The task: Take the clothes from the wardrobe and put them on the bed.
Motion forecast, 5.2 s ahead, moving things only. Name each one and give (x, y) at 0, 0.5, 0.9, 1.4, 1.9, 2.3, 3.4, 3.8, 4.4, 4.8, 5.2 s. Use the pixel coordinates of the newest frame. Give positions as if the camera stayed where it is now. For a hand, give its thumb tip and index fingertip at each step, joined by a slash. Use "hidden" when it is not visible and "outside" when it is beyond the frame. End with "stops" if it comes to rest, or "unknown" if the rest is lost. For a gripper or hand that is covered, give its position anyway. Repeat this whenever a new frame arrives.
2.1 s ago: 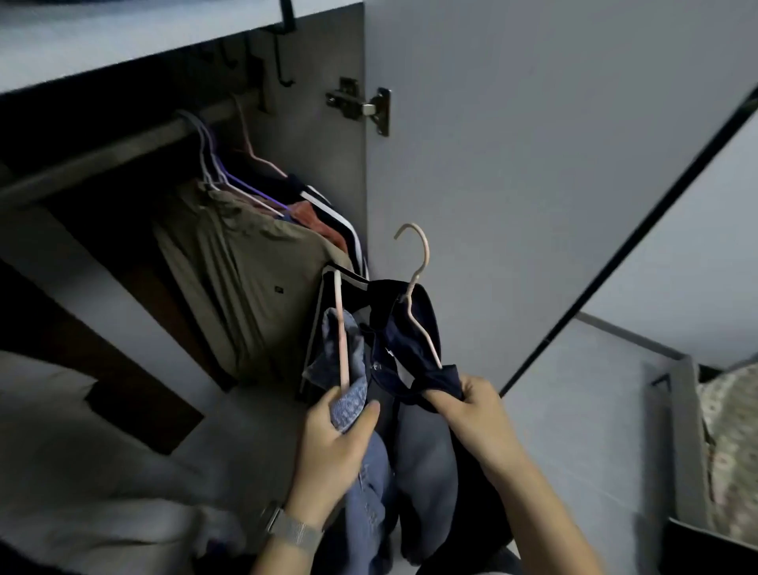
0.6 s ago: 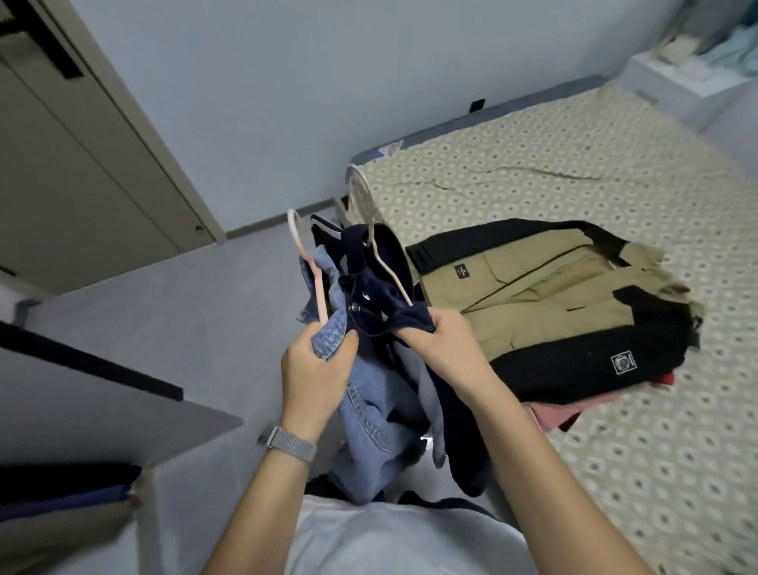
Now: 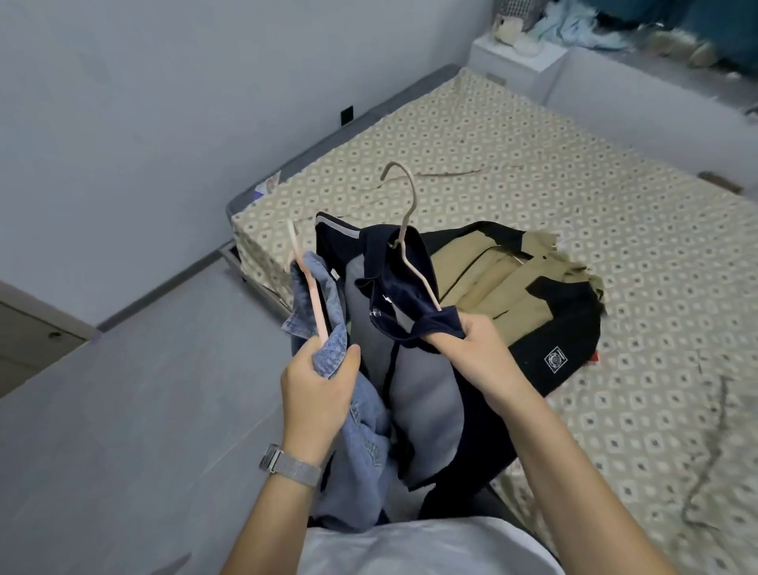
navy and grey track jacket on hanger: (420, 379) (539, 259) (656, 203) (656, 203) (656, 203) (656, 203) (656, 203) hidden hidden hidden hidden
denim jacket on pink hanger: (353, 433) (407, 354) (434, 353) (456, 349) (530, 286) (505, 320) hidden hidden hidden hidden hidden
left hand: (351, 344)/(330, 372) (396, 270)/(389, 290) (435, 264)/(426, 277) (499, 277)/(480, 283) (458, 277)/(458, 262) (442, 291)/(443, 275) outside outside unknown
right hand: (419, 331)/(421, 340) (566, 199)/(576, 208) (476, 245)/(476, 257) (453, 255)/(477, 253) (572, 169)/(575, 178) (537, 264)/(533, 261) outside outside unknown

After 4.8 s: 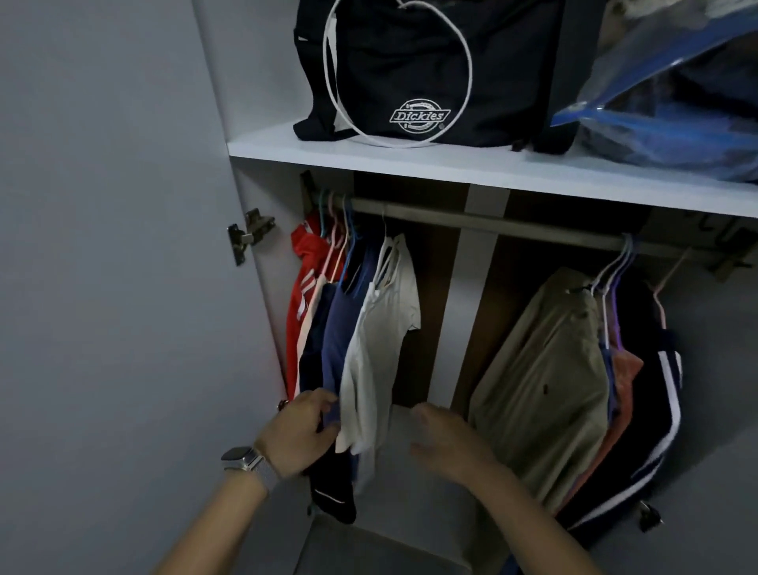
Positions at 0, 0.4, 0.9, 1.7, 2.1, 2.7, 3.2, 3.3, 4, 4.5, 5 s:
white T-shirt on hanger: (379, 344) (379, 344) (373, 356) (396, 371) (420, 382) (427, 415) (461, 476) (468, 493) outside outside hidden
blue embroidered top on blue hanger: (341, 338) (341, 338) (341, 338) (355, 366) (359, 369) (393, 335) (423, 381) (433, 394) outside outside hidden
left hand: (338, 418)/(338, 392) (335, 349)/(337, 331) (339, 326)/(342, 312) (345, 294)/(343, 285) (366, 268)/(372, 276) (399, 302)/(401, 326) (457, 372)/(464, 382) (460, 388)/(464, 401) (546, 572)/outside outside unknown
right hand: (403, 440)/(404, 413) (376, 348)/(377, 356) (351, 277)/(368, 268) (394, 260)/(385, 267) (416, 282)/(409, 286) (424, 298)/(416, 307) (460, 329)/(455, 335) (468, 342)/(465, 355) (579, 552)/(572, 566) outside unknown

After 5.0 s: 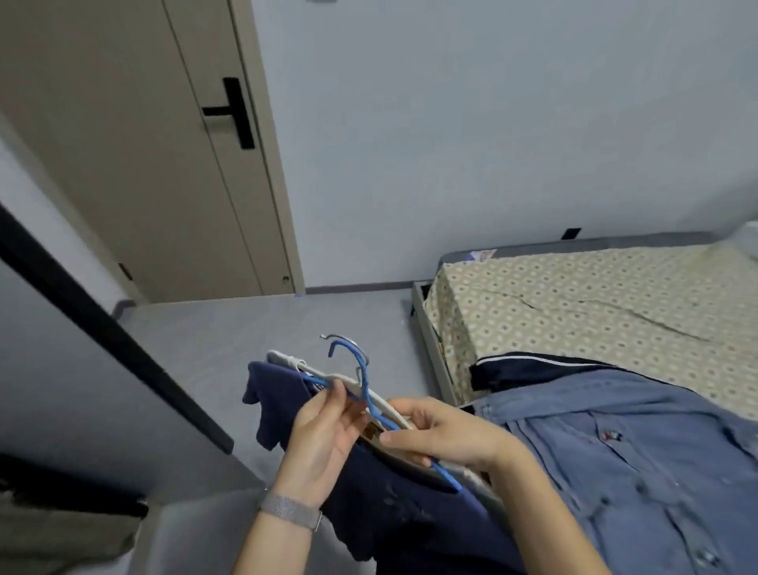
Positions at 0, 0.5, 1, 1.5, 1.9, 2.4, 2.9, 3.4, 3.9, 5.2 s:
white T-shirt on hanger: (468, 477) (446, 355) (574, 402) (684, 453) (752, 459) (608, 380) (608, 380) (608, 380) hidden hidden
blue embroidered top on blue hanger: (391, 498) (504, 430) (560, 405) (686, 452) outside (722, 473) (658, 438) (658, 438) hidden hidden
left hand: (341, 379)/(361, 381) (510, 338)/(524, 355) (625, 309)/(647, 330) outside outside outside (638, 342)/(636, 345) (373, 323)/(373, 317) (82, 502)/(81, 483) outside
right hand: (381, 435)/(385, 440) (554, 389)/(557, 384) (666, 382)/(663, 394) outside outside outside (736, 404)/(740, 390) (466, 324)/(458, 306) (185, 445)/(163, 411) outside

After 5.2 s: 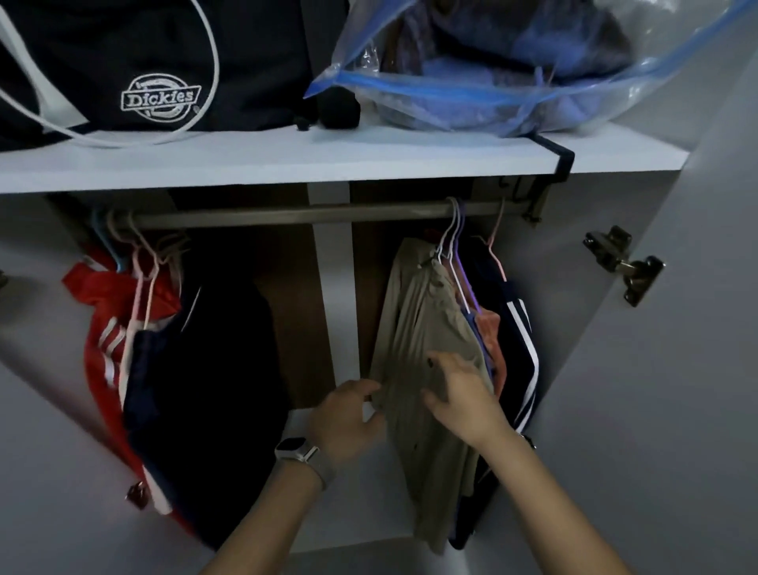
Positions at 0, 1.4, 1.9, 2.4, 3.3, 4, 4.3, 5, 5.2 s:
olive zip jacket on white hanger: (426, 379) (421, 384) (393, 411) (365, 411) (378, 411) (432, 452) (469, 535) outside hidden
blue trousers on white hanger: (477, 338) (477, 338) (477, 338) (413, 309) (412, 319) (465, 342) (521, 454) hidden hidden
left hand: (384, 403)/(382, 377) (335, 297)/(326, 274) (336, 313)/(345, 313) (319, 319)/(324, 309) (335, 319)/(343, 314) (425, 331)/(438, 323) (474, 415)/(493, 412) unknown
right hand: (422, 390)/(424, 350) (412, 303)/(439, 326) (406, 327)/(423, 348) (459, 318)/(468, 295) (442, 297)/(465, 322) (532, 373)/(557, 417) (593, 528)/outside unknown

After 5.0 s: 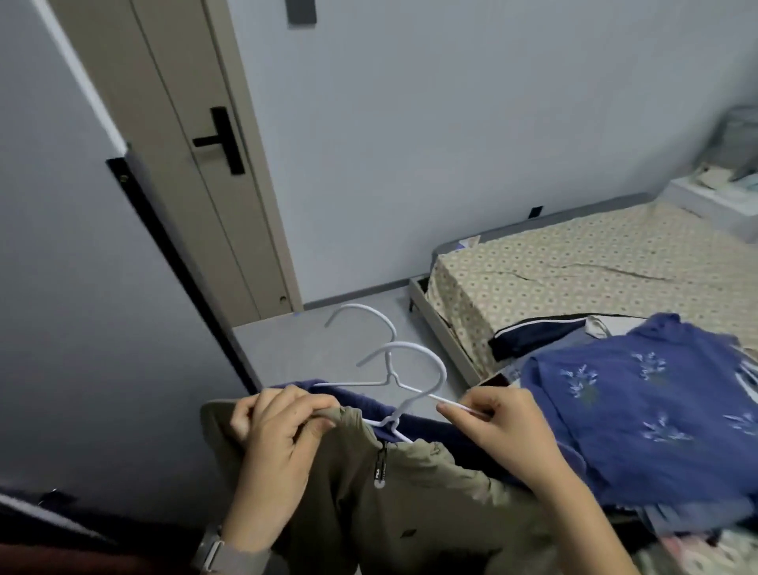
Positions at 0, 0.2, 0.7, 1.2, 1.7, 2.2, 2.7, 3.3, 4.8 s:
olive zip jacket on white hanger: (385, 504) (459, 490) (567, 459) (587, 406) (611, 369) (660, 366) (654, 365) (659, 370) (679, 413)
blue trousers on white hanger: (426, 433) (506, 418) (624, 405) (671, 389) (742, 391) outside (727, 438) (524, 387) (524, 387)
left hand: (333, 409)/(343, 399) (459, 380)/(475, 376) (616, 333)/(631, 332) (642, 269)/(653, 271) (711, 243)/(718, 243) outside outside outside (723, 288)/(722, 291)
right hand: (440, 406)/(465, 429) (551, 388)/(573, 417) (707, 376)/(724, 405) (753, 321)/outside outside outside outside outside outside

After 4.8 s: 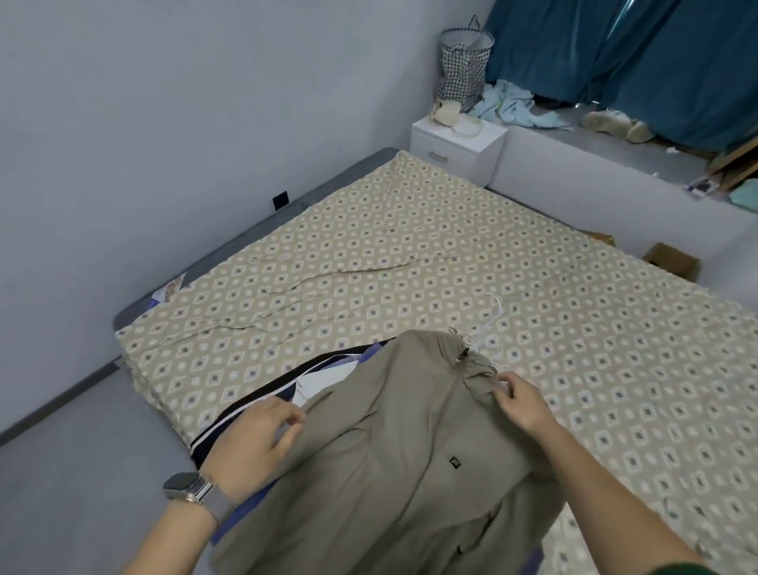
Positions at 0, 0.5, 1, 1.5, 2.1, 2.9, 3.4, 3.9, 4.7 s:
olive zip jacket on white hanger: (409, 468) (393, 478) (393, 478) (393, 478) hidden hidden hidden hidden hidden
left hand: (303, 426)/(309, 425) (332, 407)/(335, 405) (144, 518)/(156, 496) outside unknown
right hand: (496, 390)/(494, 384) (476, 421)/(476, 431) (318, 455)/(315, 421) outside unknown

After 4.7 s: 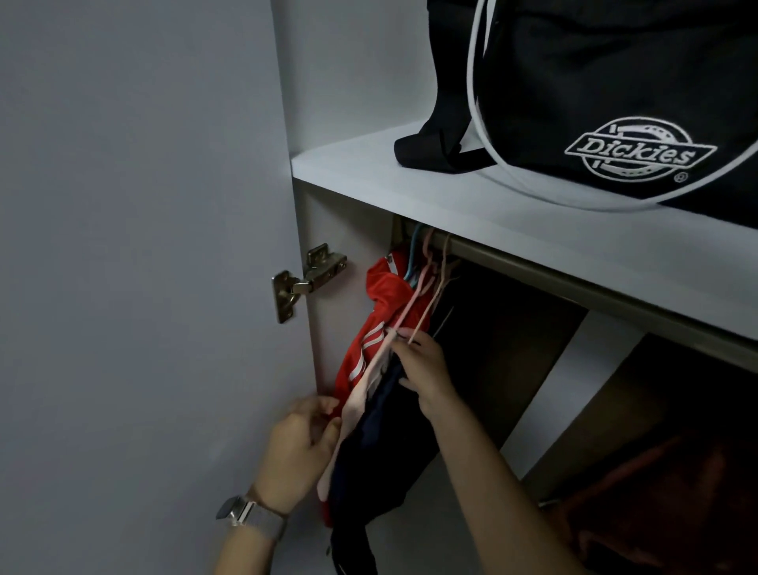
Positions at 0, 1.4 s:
dark navy garment on peach hanger: (385, 433) (496, 488)
pale pink garment on pink hanger: (353, 409) (406, 422)
left hand: (335, 420)/(341, 406) (418, 342)/(416, 348)
right hand: (392, 338)/(394, 333) (538, 414)/(565, 436)

